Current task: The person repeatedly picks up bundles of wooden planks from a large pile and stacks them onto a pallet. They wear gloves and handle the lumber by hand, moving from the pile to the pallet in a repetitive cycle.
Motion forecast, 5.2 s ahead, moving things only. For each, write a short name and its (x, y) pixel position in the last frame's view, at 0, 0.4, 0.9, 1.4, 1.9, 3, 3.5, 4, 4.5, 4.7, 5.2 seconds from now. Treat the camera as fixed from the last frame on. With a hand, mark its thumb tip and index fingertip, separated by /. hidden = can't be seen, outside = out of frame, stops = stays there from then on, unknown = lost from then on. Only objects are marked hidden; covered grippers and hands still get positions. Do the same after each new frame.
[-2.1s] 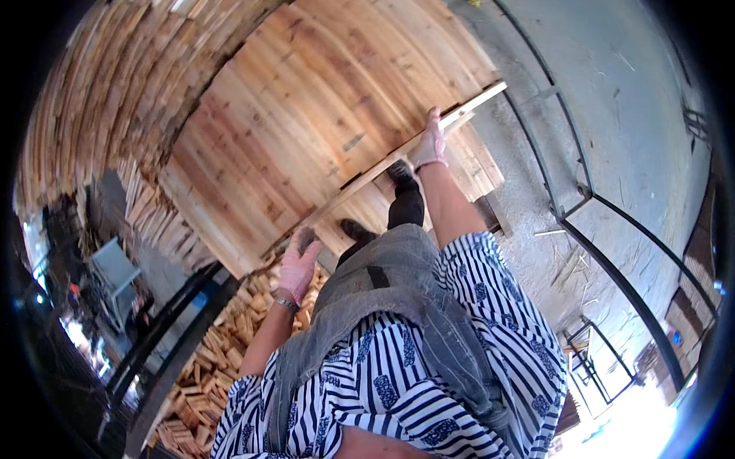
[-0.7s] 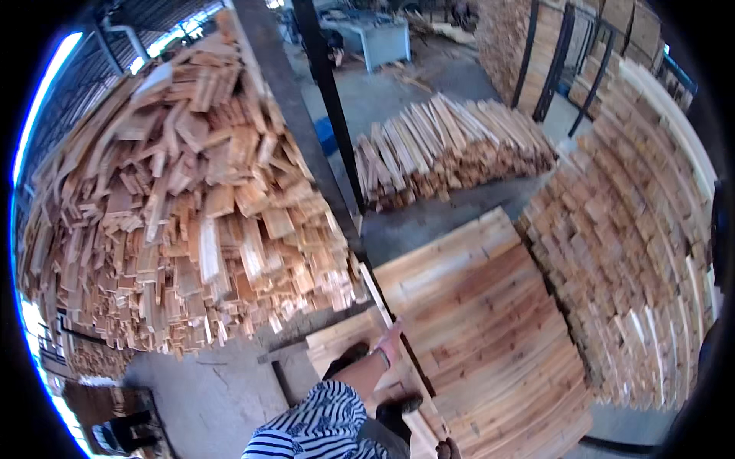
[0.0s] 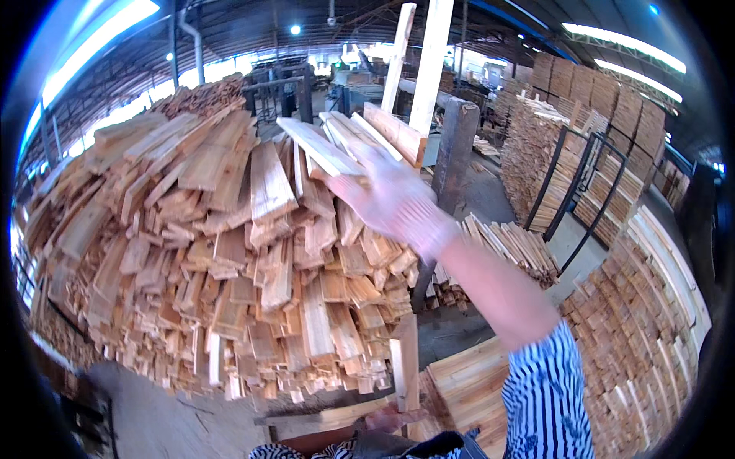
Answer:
wooden plank: (405, 373) (374, 332) (501, 337) (538, 378) (530, 374) (540, 371) stops
pale wooden plank: (322, 149) (339, 164) (497, 331) outside outside (566, 451) stops
light wooden plank: hidden hidden hidden hidden hidden hidden hidden (298, 169) (298, 169) (265, 167) (301, 121)
left hand: (416, 412)/(423, 405) (394, 366)/(397, 354) (490, 361)/(493, 359) (513, 389)/(532, 362) (513, 381)/(531, 366) (506, 404)/(518, 383) (420, 449)/(414, 431) (416, 402)/(404, 387) (367, 373)/(357, 358) (368, 381)/(357, 361) (351, 361)/(357, 332)
right hand: (346, 187)/(362, 147) (374, 231)/(378, 205) (460, 413)/(491, 387) outside outside (542, 445)/(558, 426) (639, 302)/(669, 256) (646, 259)/(668, 223) (452, 223)/(467, 159) (292, 264)/(249, 222) (359, 150)/(322, 140)

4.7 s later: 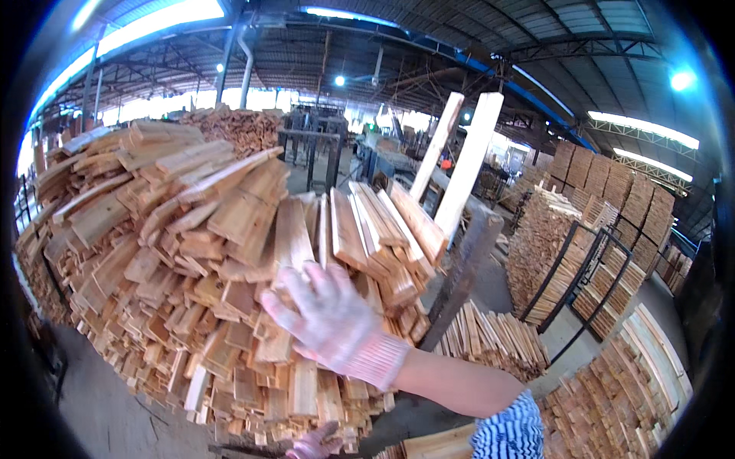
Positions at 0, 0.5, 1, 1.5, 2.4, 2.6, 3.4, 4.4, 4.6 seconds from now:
tan wooden plank: hidden (327, 217) (386, 388) (509, 423) outside outside outside outside outside
light wooden plank: (293, 239) (332, 196) (401, 330) (553, 386) outside outside outside hidden hidden
thin wooden plank: hidden hidden hidden (532, 423) outside outside outside (427, 399) (383, 325)
left hand: (338, 444)/(331, 424) (330, 426)/(340, 400) (355, 338)/(384, 325) outside outside outside outside outside/(453, 452) (405, 388)/(389, 358)
right hand: (296, 332)/(266, 287) (382, 240)/(348, 221) outside outside/(538, 425) outside outside unknown

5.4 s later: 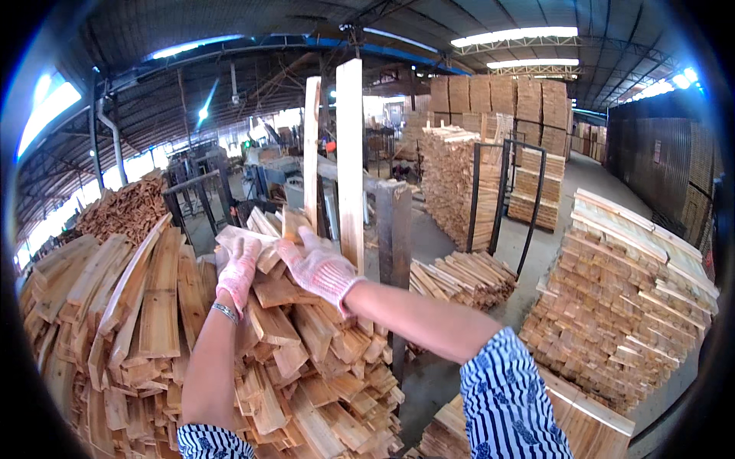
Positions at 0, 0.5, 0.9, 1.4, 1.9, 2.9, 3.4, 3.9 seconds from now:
thin wooden plank: (247, 239) (256, 251) (257, 251) (255, 246) (255, 245) (256, 252) (286, 320) (304, 335)
large bundle of wooden planks: (281, 235) (288, 248) (284, 248) (281, 250) (283, 249) (280, 248) (320, 304) (340, 315)
left hand: (256, 241)/(244, 240) (252, 247)/(244, 243) (249, 253)/(234, 246) (246, 247)/(233, 245) (254, 246)/(257, 240) (257, 258)/(264, 252) (296, 350)/(266, 327) (304, 365)/(286, 333)
right hand: (287, 243)/(313, 230) (320, 293)/(322, 223) (329, 288)/(329, 224) (313, 281)/(310, 216) (308, 270)/(301, 202) (290, 212)/(278, 219) (358, 279)/(346, 265) (354, 259)/(337, 276)

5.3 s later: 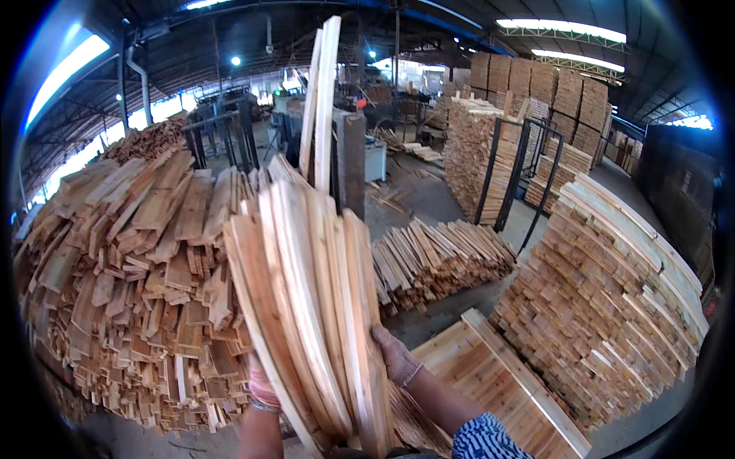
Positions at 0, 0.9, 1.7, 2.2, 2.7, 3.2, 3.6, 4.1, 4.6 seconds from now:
thin wooden plank: (264, 333) (391, 343) (441, 359) (431, 354) (451, 358) (440, 361) (440, 361) hidden hidden
large bundle of wooden planks: (316, 310) (439, 362) (504, 435) (488, 416) (495, 409) (483, 408) (496, 418) (487, 413) (484, 415)
left hand: (252, 347)/(278, 337) (362, 361)/(380, 362) (434, 360)/(437, 362) (420, 373)/(428, 341) (457, 367)/(453, 338) (430, 351)/(426, 332) (434, 346)/(435, 332) (427, 347)/(429, 334) (426, 348)/(428, 337)
right hand: (372, 333)/(353, 338) (458, 402)/(441, 400) outside (460, 411)/(490, 414) (475, 404)/(502, 402) (455, 381)/(476, 383) (491, 437)/(521, 443) (464, 412)/(497, 412) (467, 418)/(494, 421)

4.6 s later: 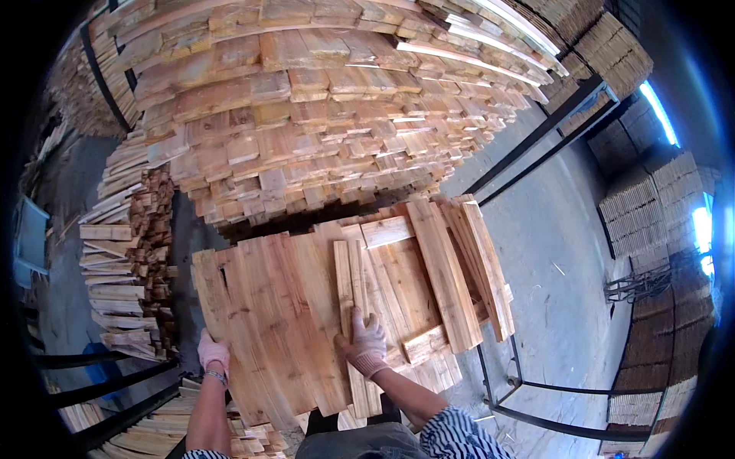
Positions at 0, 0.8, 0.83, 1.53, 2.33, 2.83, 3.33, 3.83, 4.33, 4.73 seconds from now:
large bundle of wooden planks: (350, 310) (367, 293) (361, 296) (388, 291) (391, 289) (402, 289) (403, 289) (389, 298) (397, 295) (386, 295)
left hand: (226, 344)/(211, 331) (209, 338)/(198, 325) (204, 339)/(191, 325) (306, 326)/(252, 311) (303, 328)/(251, 310) (296, 331)/(247, 312) (303, 329)/(249, 313) unknown
right hand: (346, 336)/(367, 304) (361, 310)/(379, 282) (360, 305)/(377, 280) (430, 294)/(448, 263) (406, 304)/(417, 285) (472, 285)/(486, 260) (440, 293)/(451, 267) (448, 294)/(460, 264) (455, 276)/(465, 257) (461, 263)/(475, 247)

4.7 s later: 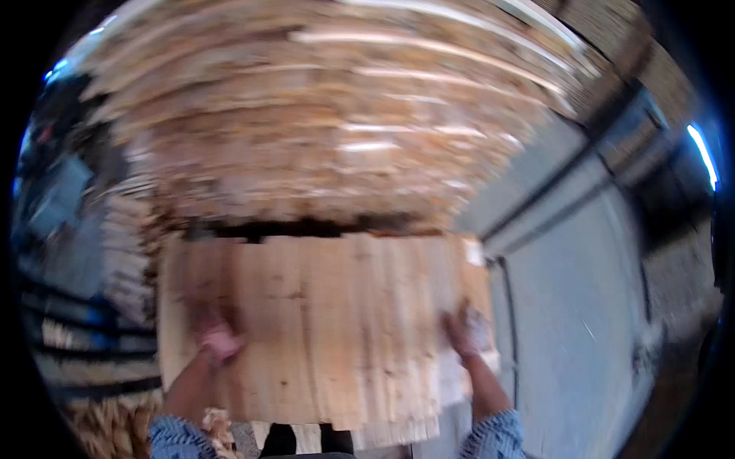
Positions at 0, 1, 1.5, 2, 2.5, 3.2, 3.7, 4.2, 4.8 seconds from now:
large bundle of wooden planks: (322, 327) (353, 327) stops
small bundle of wooden planks: hidden hidden hidden hidden hidden (225, 371) (361, 353) (398, 335) (395, 338)

